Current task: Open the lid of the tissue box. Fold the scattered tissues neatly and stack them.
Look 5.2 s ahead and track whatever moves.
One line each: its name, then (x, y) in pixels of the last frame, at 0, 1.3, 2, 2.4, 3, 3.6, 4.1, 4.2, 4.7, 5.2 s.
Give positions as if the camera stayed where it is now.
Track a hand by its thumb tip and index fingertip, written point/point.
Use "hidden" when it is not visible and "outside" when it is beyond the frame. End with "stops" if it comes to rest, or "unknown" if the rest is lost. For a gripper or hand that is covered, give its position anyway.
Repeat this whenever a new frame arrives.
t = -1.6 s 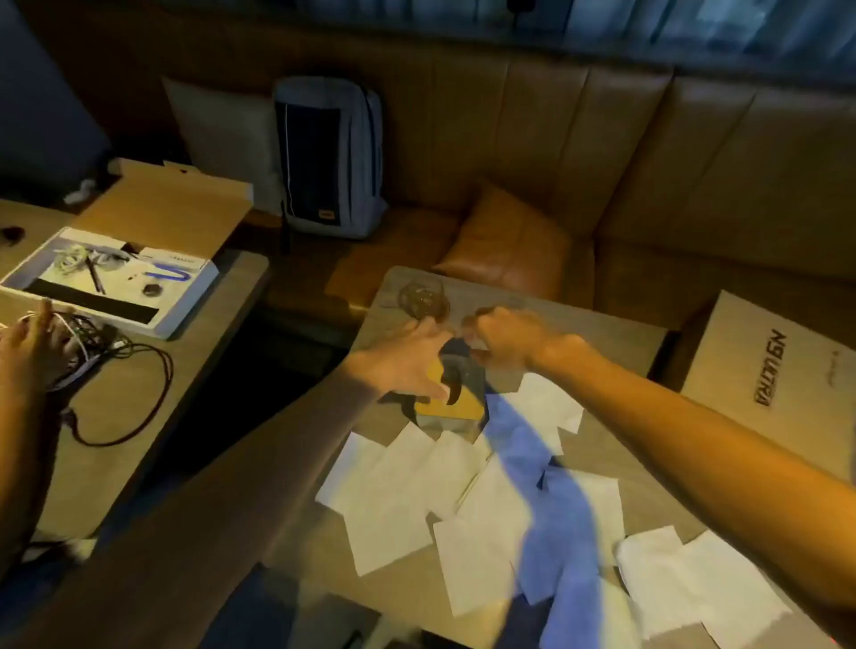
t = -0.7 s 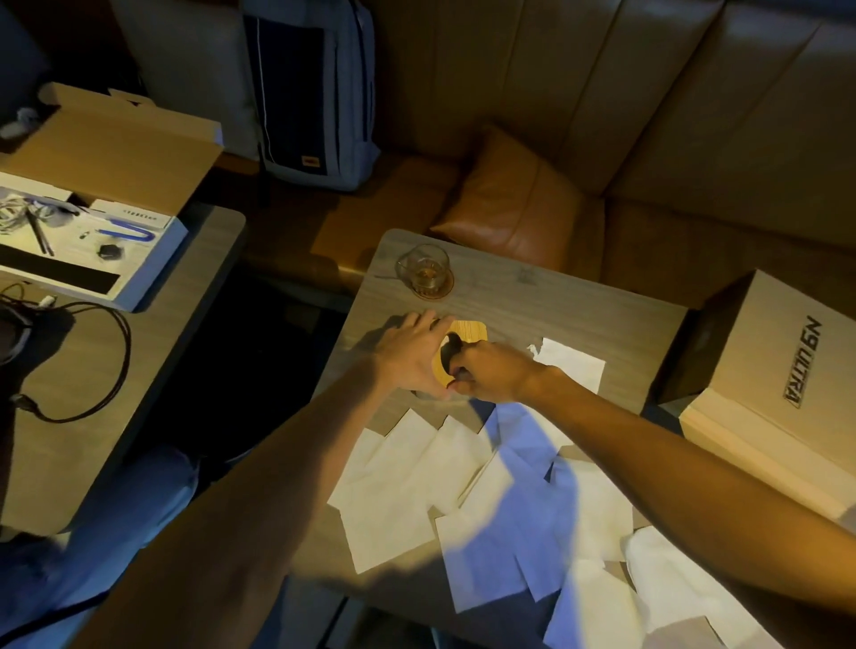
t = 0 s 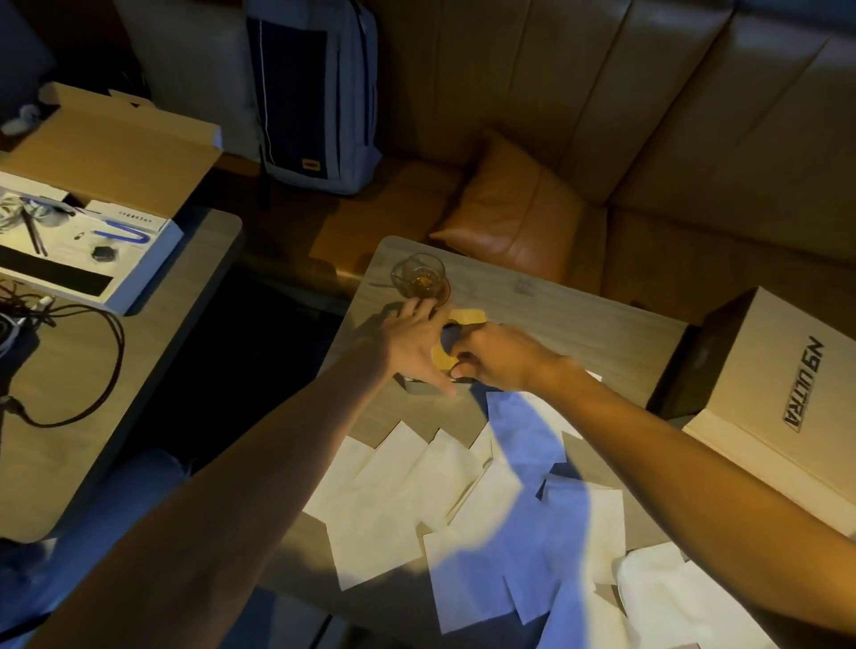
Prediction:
wooden tissue box lid: (455, 343) (511, 308) (511, 325) stops
white tissue: (495, 511) (495, 511) (495, 511) (485, 516) (447, 517) (459, 525) (440, 559) (434, 563) (442, 575) outside
white tissue: (441, 475) (441, 475) (441, 475) (441, 475) (441, 475) (441, 475) (441, 475) (441, 475) (441, 475) (396, 475)
left hand: (456, 391)/(451, 305) (537, 339)/(537, 319) (507, 428)/(516, 410) (463, 466)/(473, 450) (447, 488)/(444, 444) (472, 470)/(468, 424) (422, 470)/(429, 424) (445, 467)/(454, 424) (455, 469)/(460, 422) (393, 452)/(397, 425)
right hand: (455, 367)/(457, 361) (537, 351)/(535, 344) (529, 410)/(532, 393) (485, 467)/(485, 447) (524, 460)/(517, 445) (475, 461)/(480, 435) (459, 473)/(462, 448) (459, 465)/(463, 433) (483, 468)/(493, 437) (429, 471)/(431, 440)

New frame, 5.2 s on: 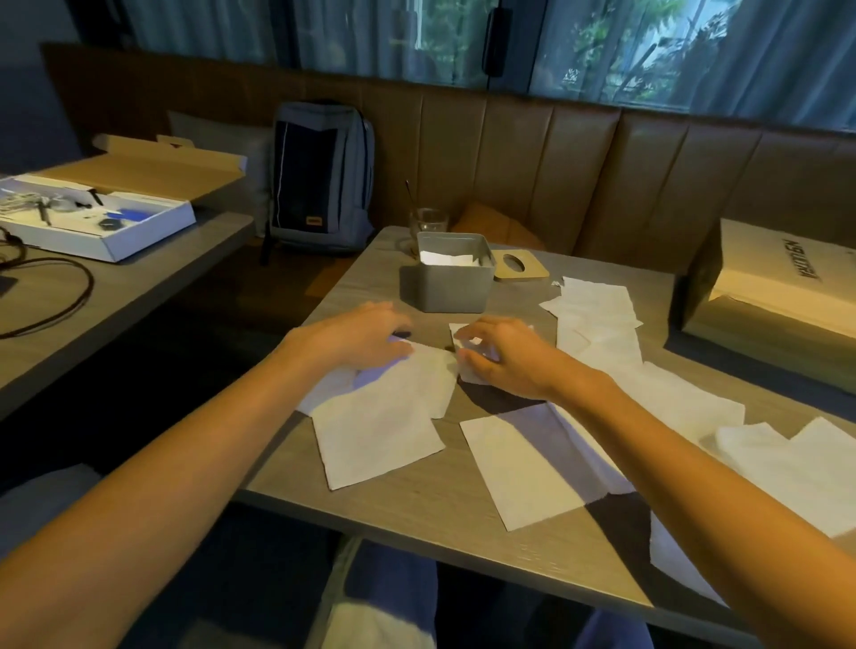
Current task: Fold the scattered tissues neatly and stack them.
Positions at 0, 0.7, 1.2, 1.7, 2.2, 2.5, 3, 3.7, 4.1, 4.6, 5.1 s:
white tissue: (417, 375) (418, 329) (500, 340) (500, 350) (496, 350) (503, 359) (503, 359) (503, 359) hidden hidden hidden
white tissue: (329, 388) (329, 388) (329, 388) (329, 388) (329, 388) (329, 388) (336, 390) (501, 308) (507, 344) (495, 345) (482, 364)
left hand: (412, 347)/(414, 332) (407, 290)/(409, 270) (472, 318)/(466, 297) (459, 347)/(455, 331) (462, 325)/(452, 332) (368, 319)/(363, 317) (359, 353)/(341, 355) (467, 267)/(469, 275) (472, 317)/(465, 307) (466, 332)/(461, 316) (436, 335)/(426, 335)
right hand: (458, 351)/(455, 335) (451, 291)/(456, 276) (523, 310)/(526, 297) (510, 320)/(519, 316) (512, 314)/(519, 313) (413, 330)/(420, 333) (385, 350)/(393, 349) (531, 264)/(535, 256) (526, 317)/(533, 315) (513, 327)/(516, 322) (460, 333)/(459, 331)

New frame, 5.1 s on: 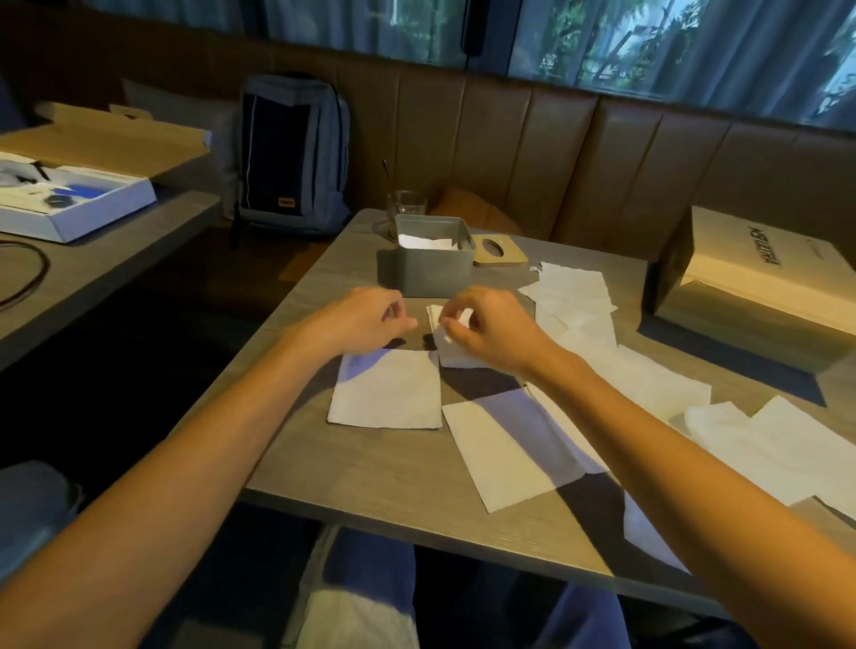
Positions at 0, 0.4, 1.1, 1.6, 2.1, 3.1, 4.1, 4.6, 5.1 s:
white tissue: (388, 389) (386, 392) (478, 307) (478, 336) (474, 338) (477, 336) hidden hidden hidden
white tissue: (511, 447) (511, 447) (511, 447) (511, 447) (511, 447) (506, 425) (475, 338) (472, 336) (473, 328)
left hand: (416, 320)/(406, 321) (372, 365)/(374, 351) (451, 292)/(444, 262) (446, 328)/(443, 313) (443, 318)/(430, 302) (483, 390)/(470, 401) (456, 300)/(451, 303) (450, 301)/(443, 301) (561, 380)/(541, 375)
right hand: (441, 318)/(439, 316) (397, 351)/(403, 342) (509, 276)/(510, 268) (492, 303)/(499, 298) (506, 300)/(509, 305) (507, 370)/(510, 369) (494, 312)/(493, 311) (495, 308)/(496, 305) (556, 371)/(548, 362)

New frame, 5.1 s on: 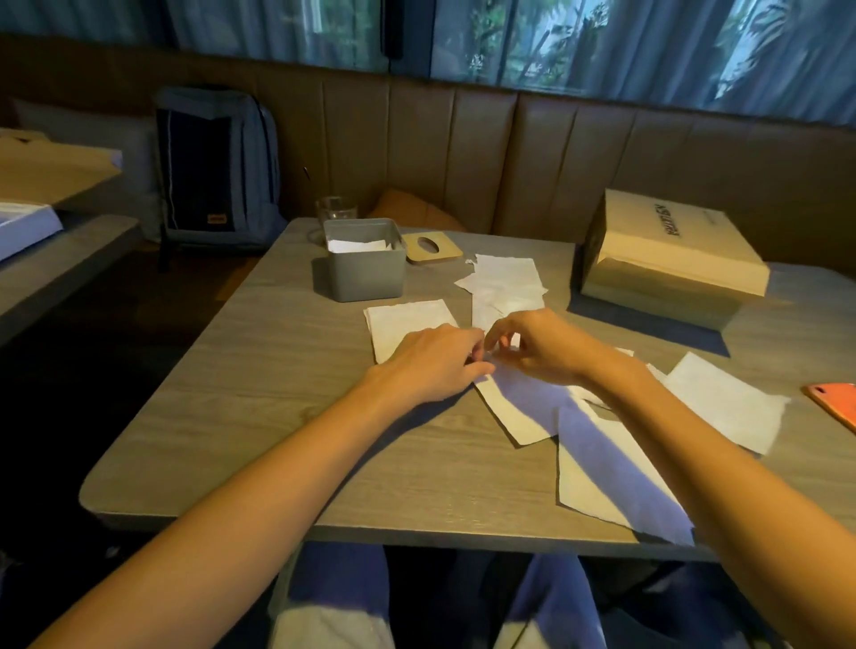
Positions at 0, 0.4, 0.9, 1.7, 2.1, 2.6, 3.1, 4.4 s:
white tissue: (524, 401) (512, 405) (416, 367) (412, 321) (410, 322) (406, 316) (415, 316) (415, 316)
white tissue: (562, 359) (562, 359) (562, 359) (562, 359) (562, 359) (562, 359) (519, 347) (441, 289)
left hand: (496, 364)/(478, 362) (475, 376)/(462, 382) (405, 310)/(413, 298) (387, 300)/(392, 291) (386, 315)/(388, 283) (392, 313)/(389, 302) (489, 312)/(479, 316) (404, 254)/(404, 247)
right hand: (491, 356)/(485, 348) (477, 367)/(470, 355) (436, 313)/(427, 315) (423, 291)/(425, 289) (422, 300)/(424, 297) (425, 297)/(425, 292) (527, 301)/(523, 298) (466, 256)/(464, 275)

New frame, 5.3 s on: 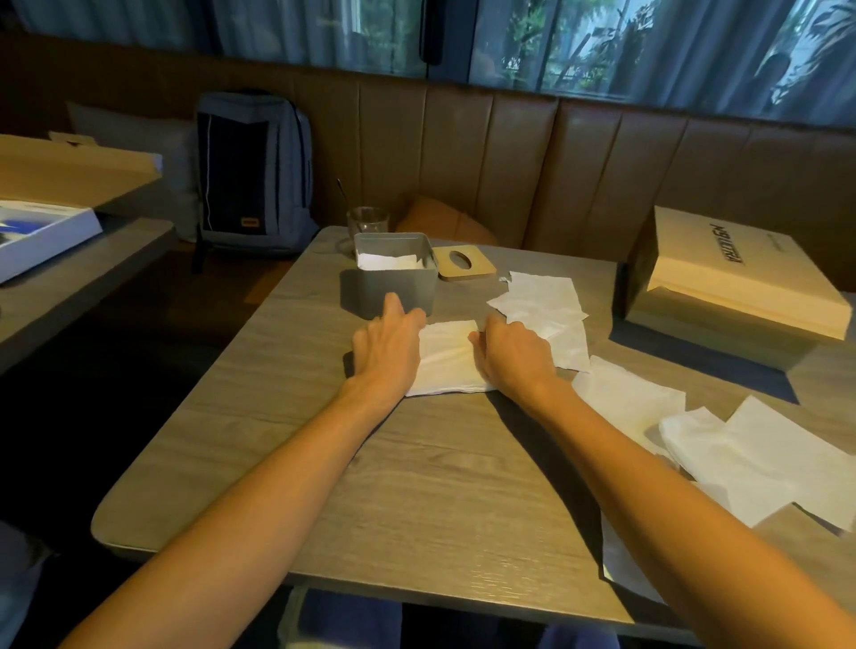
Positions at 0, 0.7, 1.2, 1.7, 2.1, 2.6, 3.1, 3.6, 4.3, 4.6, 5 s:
white tissue: (538, 310) (538, 310) (538, 310) (551, 298) (527, 285) (450, 335) (441, 353) (446, 356) (448, 360) (451, 363) (454, 369)
left hand: (416, 331)/(418, 317) (498, 309)/(503, 302) (522, 295)/(498, 309) (513, 293)/(513, 283) (499, 297)/(490, 269) (433, 315)/(429, 303) (414, 327)/(401, 300) (418, 331)/(420, 319) (416, 340)/(422, 334) (434, 349)/(426, 335) (457, 365)/(446, 335)
right hand: (472, 327)/(488, 328) (543, 303)/(553, 316) (562, 304)/(581, 308) (573, 305)/(580, 309) (557, 249)/(556, 247) (483, 291)/(478, 282) (460, 319)/(457, 313) (466, 316)/(464, 312) (465, 321)/(469, 314) (460, 323)/(467, 319) (443, 333)/(450, 329)

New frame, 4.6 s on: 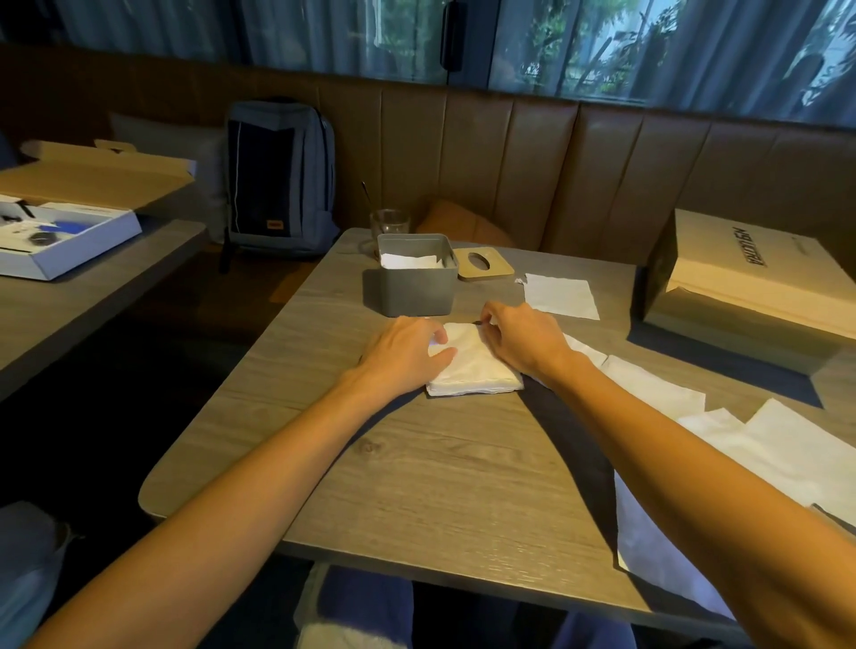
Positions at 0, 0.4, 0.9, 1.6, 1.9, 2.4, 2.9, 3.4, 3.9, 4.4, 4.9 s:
white tissue: (575, 356) (575, 356) (575, 356) (561, 335) (523, 304) (465, 352) (464, 357) (475, 363) (466, 360) (472, 377) (472, 377)
left hand: (453, 346)/(445, 333) (475, 361)/(465, 333) (495, 344)/(475, 325) (534, 321)/(519, 329) (509, 256)/(511, 271) (451, 317)/(446, 307) (456, 322)/(447, 320) (477, 333)/(472, 334) (453, 350)/(439, 350) (524, 296)/(524, 301) (540, 295)/(517, 294)
right hand: (479, 322)/(486, 318) (462, 331)/(469, 328) (528, 314)/(528, 310) (569, 300)/(574, 300) (545, 289)/(554, 298) (482, 341)/(484, 340) (487, 354)/(486, 352) (477, 342)/(491, 338) (486, 334)/(496, 342) (557, 288)/(561, 297) (581, 301)/(595, 304)

